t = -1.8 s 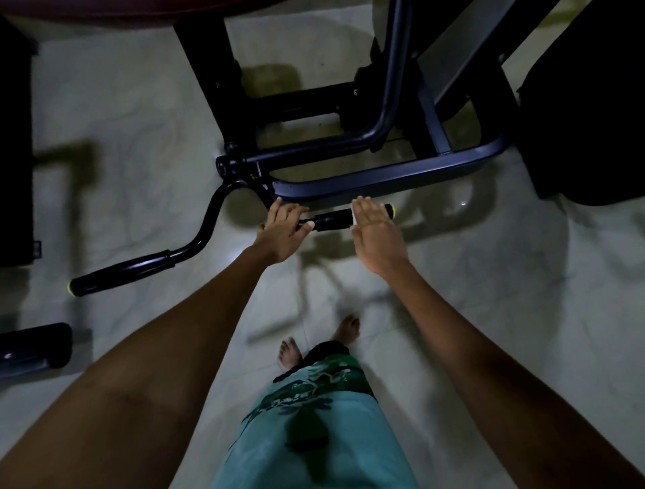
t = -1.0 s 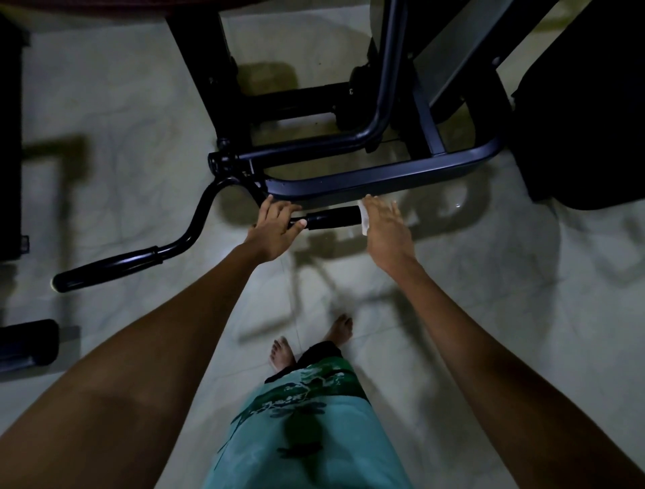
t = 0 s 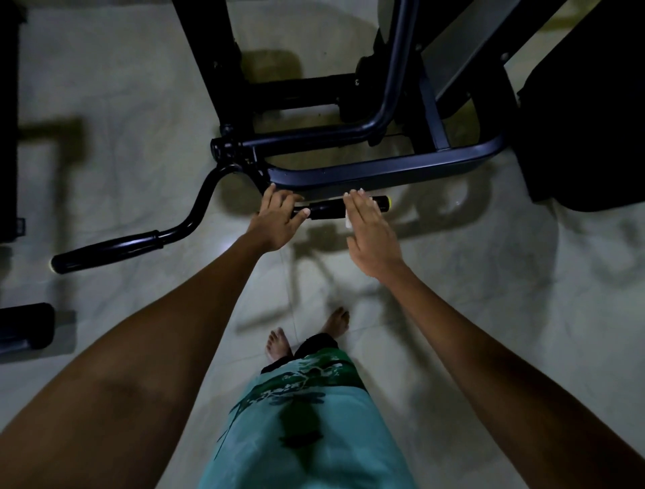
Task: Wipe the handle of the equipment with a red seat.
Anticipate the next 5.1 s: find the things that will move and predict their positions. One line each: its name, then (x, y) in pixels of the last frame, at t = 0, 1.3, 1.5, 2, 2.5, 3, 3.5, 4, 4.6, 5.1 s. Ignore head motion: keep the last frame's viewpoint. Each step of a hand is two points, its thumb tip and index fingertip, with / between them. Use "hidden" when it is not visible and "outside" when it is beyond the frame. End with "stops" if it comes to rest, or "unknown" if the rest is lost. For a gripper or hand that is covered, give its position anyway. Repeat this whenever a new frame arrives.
small white wet wipe: (350, 214) (321, 204) (317, 202) (306, 206) (310, 206) (375, 204) (382, 215) (358, 216) (324, 221) (380, 209)
left hand: (303, 209)/(298, 197) (285, 197)/(292, 195) (284, 195)/(291, 194) (279, 191)/(283, 186) (279, 193)/(282, 191) (292, 204)/(292, 203) (289, 204)/(290, 207) (294, 204)/(294, 205) stops
right hand: (352, 231)/(351, 192) (328, 228)/(326, 185) (324, 240)/(314, 193) (326, 223)/(301, 192) (341, 231)/(315, 204) (385, 209)/(372, 192) (390, 218)/(389, 205) (360, 225)/(362, 220) (324, 227)/(329, 220) (389, 212)/(383, 194)

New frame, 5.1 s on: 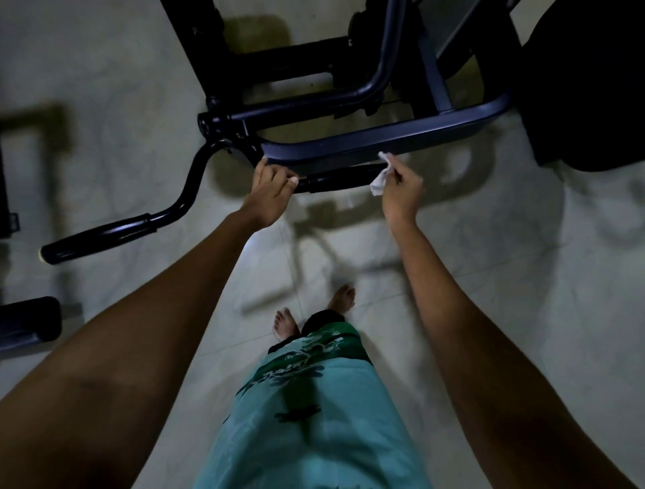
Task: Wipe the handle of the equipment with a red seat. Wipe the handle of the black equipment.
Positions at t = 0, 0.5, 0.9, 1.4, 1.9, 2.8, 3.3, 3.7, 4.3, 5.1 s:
small white wet wipe: (381, 177) (369, 176) (360, 174) (347, 172) (352, 169) (340, 171) (322, 182) (325, 176) (320, 183) (29, 260)
left hand: (288, 177)/(292, 177) (289, 178)/(293, 177) (290, 177)/(286, 177) (290, 178)/(286, 177) (289, 179)/(288, 156) (290, 178)/(288, 157) (290, 177)/(289, 158) (290, 179)/(289, 172) (275, 196)/(267, 191) outside
right hand: (391, 180)/(384, 161) (359, 168)/(362, 149) (353, 171)/(364, 152) (347, 189)/(346, 159) (351, 197)/(348, 162) (337, 189)/(338, 159) (331, 188)/(321, 156) (348, 189)/(322, 156) (328, 174)/(323, 172) (35, 249)/(55, 265)

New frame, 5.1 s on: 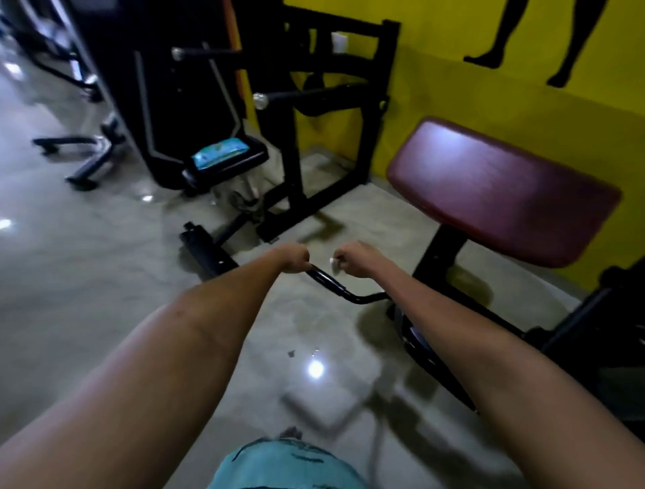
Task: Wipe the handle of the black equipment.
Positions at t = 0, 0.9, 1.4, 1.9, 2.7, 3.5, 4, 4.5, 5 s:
small white wet wipe: (336, 264) (211, 211) (252, 171) (291, 129) (331, 100) (335, 91) (333, 87) stops
left hand: (309, 264)/(300, 269) (176, 223)/(170, 229) (223, 182)/(217, 184) (264, 130)/(259, 133) (323, 93)/(320, 86) (322, 101)/(314, 86) stops
right hand: (342, 264)/(335, 271) (215, 203)/(211, 208) (259, 166)/(260, 172) (295, 124)/(297, 131) (338, 96)/(334, 98) (346, 110)/(337, 92) (340, 92)/(333, 81) (336, 99)/(331, 89) (333, 89)/(332, 87)

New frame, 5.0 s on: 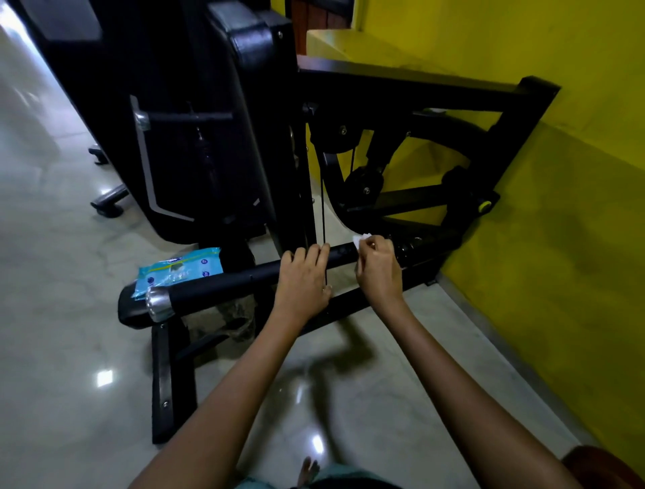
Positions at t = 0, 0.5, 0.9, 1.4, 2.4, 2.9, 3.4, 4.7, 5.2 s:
small white wet wipe: (361, 241) (371, 235) (373, 235) (367, 242) (337, 246) (347, 246) (329, 247) (318, 254) (320, 253)
left hand: (332, 280)/(323, 237) (332, 281)/(323, 236) (331, 282)/(323, 236) (313, 279)/(291, 245) (304, 299)/(291, 252) (308, 293)/(291, 251) (273, 276)/(243, 259) (261, 282)/(256, 257) (261, 283)/(255, 259)
right hand: (362, 252)/(363, 242) (374, 246)/(373, 235) (372, 252)/(374, 232) (370, 248)/(367, 235) (343, 256)/(338, 242) (358, 257)/(352, 243) (339, 256)/(334, 244) (330, 264)/(322, 255) (332, 259)/(323, 251)

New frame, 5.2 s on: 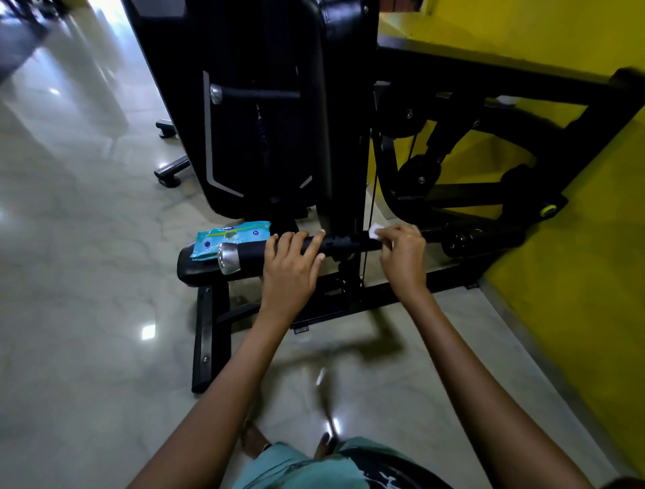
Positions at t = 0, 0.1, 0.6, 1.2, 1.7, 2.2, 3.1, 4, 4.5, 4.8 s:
small white wet wipe: (376, 232) (356, 233) (335, 237) (340, 235) (319, 237) (317, 240) (312, 241) (289, 239) (260, 240) (260, 245)
left hand: (317, 253)/(314, 230) (317, 253)/(312, 232) (293, 257)/(284, 234) (293, 256)/(284, 235) (292, 256)/(286, 235) (281, 256)/(278, 235) (270, 259)/(254, 238) (268, 263)/(249, 237) (260, 266)/(234, 241) (261, 265)/(235, 240)
right hand: (388, 239)/(379, 230) (367, 242)/(357, 230) (347, 251)/(337, 241) (351, 243)/(341, 235) (332, 253)/(319, 243) (332, 249)/(321, 243) (324, 254)/(317, 248) (301, 243)/(295, 239) (267, 236)/(262, 238) (272, 248)/(265, 244)

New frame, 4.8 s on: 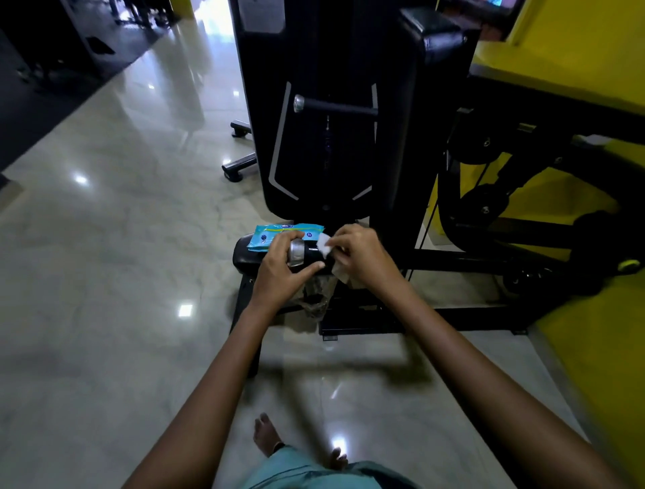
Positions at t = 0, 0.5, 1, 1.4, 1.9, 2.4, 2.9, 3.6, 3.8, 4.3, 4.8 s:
small white wet wipe: (324, 245) (297, 244) (289, 252) (293, 249) (299, 257) (337, 246) (372, 268) (320, 273) (338, 273) (359, 275) (460, 278)
left hand: (322, 263)/(303, 236) (310, 268)/(297, 232) (285, 249)/(299, 233) (281, 226)/(297, 236) (295, 237)/(295, 242) (294, 235)/(295, 241) (294, 236)/(306, 237) (308, 246)/(307, 236) (308, 249)/(307, 235) (317, 244)/(311, 241) (318, 247)/(313, 239)
right hand: (335, 250)/(329, 245) (302, 238)/(295, 234) (295, 270)/(289, 267) (305, 260)/(297, 250) (313, 267)/(311, 265) (346, 253)/(344, 249) (381, 275)/(377, 259) (310, 275)/(312, 269) (332, 272)/(334, 267) (363, 273)/(365, 268) (463, 282)/(465, 277)

